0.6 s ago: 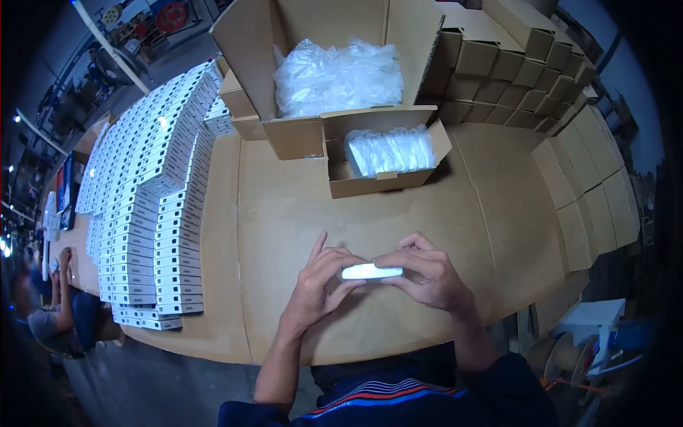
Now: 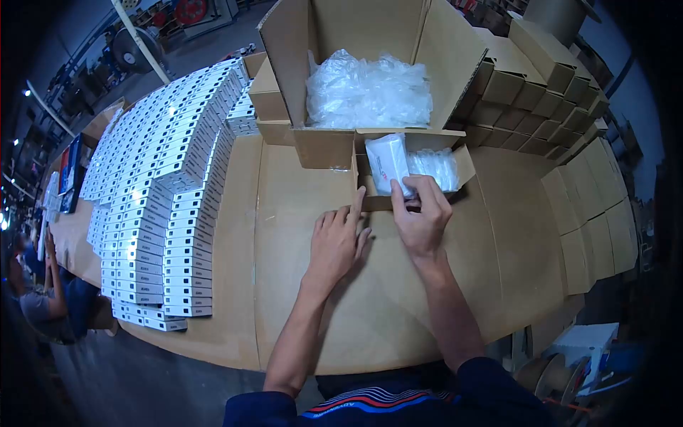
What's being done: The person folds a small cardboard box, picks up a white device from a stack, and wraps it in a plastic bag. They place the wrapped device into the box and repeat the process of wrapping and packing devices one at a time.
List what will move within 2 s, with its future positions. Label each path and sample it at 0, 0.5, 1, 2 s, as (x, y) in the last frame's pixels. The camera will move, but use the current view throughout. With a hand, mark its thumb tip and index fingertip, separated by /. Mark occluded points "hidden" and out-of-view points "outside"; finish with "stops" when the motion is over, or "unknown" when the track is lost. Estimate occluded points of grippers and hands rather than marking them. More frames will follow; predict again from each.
white device in clear plastic bag: (388, 163) (379, 171) (373, 173) hidden
left hand: (365, 229)/(360, 188) (363, 232)/(360, 193) (326, 240)/(305, 194) (176, 203)/(171, 186)
right hand: (395, 184)/(405, 182) (381, 183)/(389, 181) (372, 198)/(384, 177) (198, 168)/(170, 135)

